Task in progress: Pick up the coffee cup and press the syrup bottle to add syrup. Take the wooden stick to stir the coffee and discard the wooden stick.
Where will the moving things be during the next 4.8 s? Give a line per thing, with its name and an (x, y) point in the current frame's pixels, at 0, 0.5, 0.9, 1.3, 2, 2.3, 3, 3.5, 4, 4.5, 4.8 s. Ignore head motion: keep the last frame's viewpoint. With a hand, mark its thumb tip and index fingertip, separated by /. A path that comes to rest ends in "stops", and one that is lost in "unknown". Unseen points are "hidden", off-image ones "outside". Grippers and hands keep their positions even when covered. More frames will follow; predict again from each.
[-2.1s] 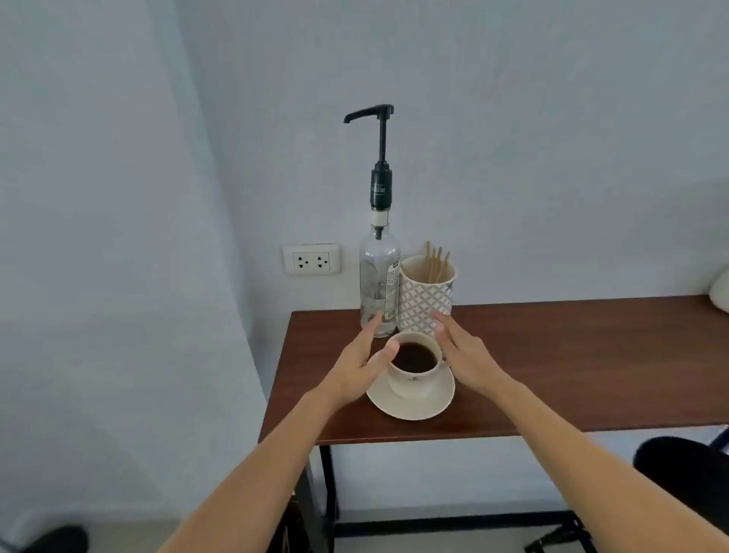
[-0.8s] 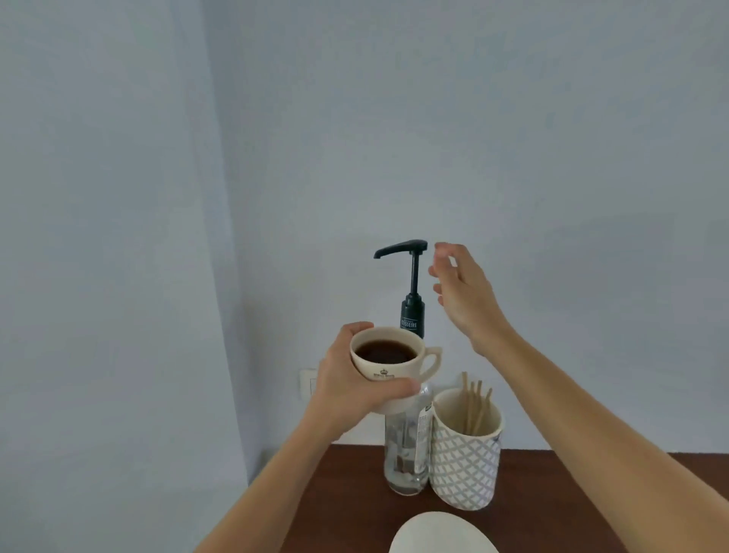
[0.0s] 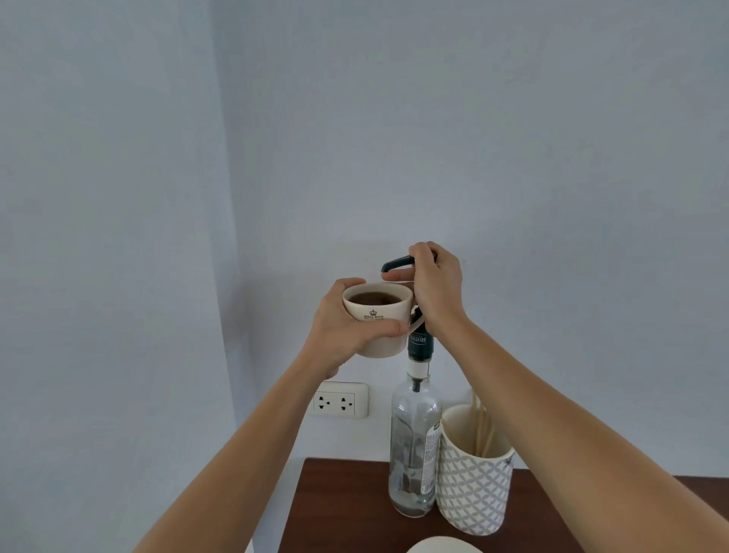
white coffee cup: (378, 316) (378, 314) (378, 316) (379, 311) (380, 310) (379, 314) (381, 334) (432, 480) outside outside outside
left hand: (406, 329)/(370, 286) (403, 328)/(372, 284) (403, 330)/(374, 286) (406, 323)/(376, 281) (405, 323)/(376, 280) (404, 324)/(375, 283) (412, 354)/(374, 299) (466, 532)/(422, 439) outside/(448, 527) outside/(453, 527) outside/(449, 532)
right hand: (412, 256)/(407, 268) (416, 256)/(409, 272) (418, 262)/(414, 278) (414, 255)/(410, 269) (419, 255)/(418, 272) (419, 261)/(420, 277) (452, 264)/(441, 273) (479, 440)/(446, 434) (500, 549)/(469, 531) (506, 545)/(485, 531) (496, 413)/(507, 416)

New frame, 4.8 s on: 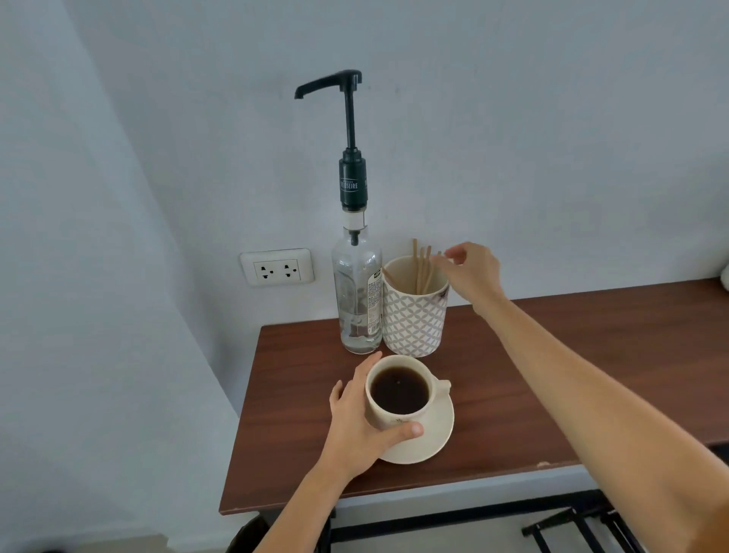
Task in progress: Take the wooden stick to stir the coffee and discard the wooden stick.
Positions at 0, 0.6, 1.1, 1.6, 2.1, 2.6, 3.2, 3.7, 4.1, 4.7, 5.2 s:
wooden stir stick: (431, 275) (439, 261) (397, 355) (418, 354) (394, 364) (409, 355) (401, 352) (396, 357) (408, 358) (447, 340) (456, 304)
left hand: (427, 424)/(390, 354) (426, 423)/(390, 356) (425, 425)/(390, 357) (426, 422)/(390, 355) (425, 423)/(388, 356) (425, 423)/(389, 356) (425, 423)/(389, 357) (425, 423)/(388, 356) (425, 421)/(390, 356) (425, 427)/(390, 357) (272, 366)/(268, 336)
right hand: (434, 258)/(445, 260) (465, 217)/(458, 235) (401, 329)/(403, 345) (413, 323)/(425, 343) (394, 335)/(398, 357) (401, 324)/(412, 346) (397, 321)/(406, 343) (395, 327)/(401, 350) (401, 324)/(409, 345) (466, 303)/(454, 323) (523, 264)/(501, 280)

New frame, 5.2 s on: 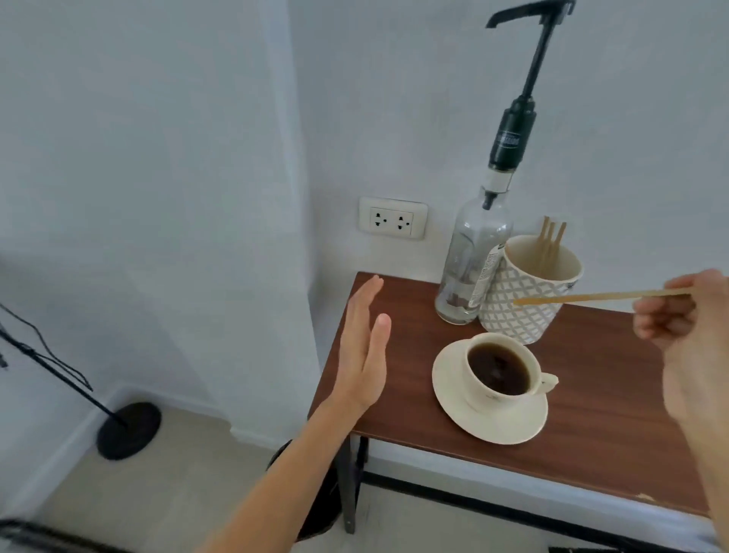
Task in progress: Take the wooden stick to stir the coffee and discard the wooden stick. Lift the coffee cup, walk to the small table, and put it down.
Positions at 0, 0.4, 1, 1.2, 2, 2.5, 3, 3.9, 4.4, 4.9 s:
white coffee cup: (499, 373) (499, 373) (499, 373) (499, 373) (499, 373) (499, 373) (499, 373) (504, 434) (498, 459) outside
white saucer: (489, 391) (489, 391) (489, 391) (489, 391) (489, 391) (489, 391) (480, 393) (485, 456) (480, 470) outside
wooden stir stick: (609, 296) (306, 328) (277, 415) hidden hidden hidden hidden hidden hidden hidden
left hand: (382, 308)/(379, 280) (226, 307)/(203, 290) (258, 300)/(219, 290) (256, 298)/(217, 288) (453, 404)/(427, 336) (481, 386)/(467, 332) (474, 404)/(449, 343) (466, 465)/(463, 389) (463, 506)/(434, 407) outside
right hand: (717, 271)/(681, 283) (330, 314)/(309, 323) (286, 401)/(294, 405) (288, 403)/(288, 402) (544, 439)/(550, 434) (556, 381)/(537, 382) (532, 415)/(550, 398) (503, 492)/(539, 446) (511, 518)/(531, 451) outside/(358, 531)

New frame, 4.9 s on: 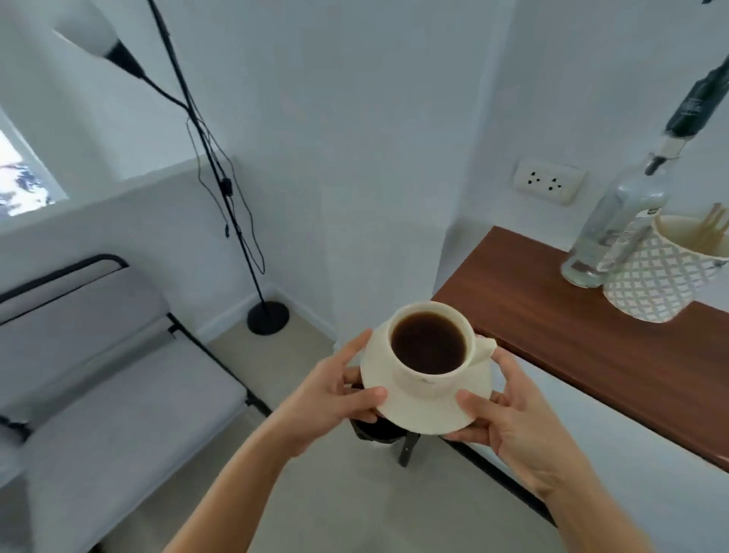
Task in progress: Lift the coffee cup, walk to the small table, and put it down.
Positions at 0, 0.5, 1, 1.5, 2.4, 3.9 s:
white coffee cup: (429, 348) (121, 451) outside outside outside outside
white saucer: (426, 376) (99, 504) outside outside outside outside
left hand: (385, 396)/(373, 330) outside outside outside outside outside
right hand: (453, 399)/(463, 343) outside/(88, 465) outside outside outside outside

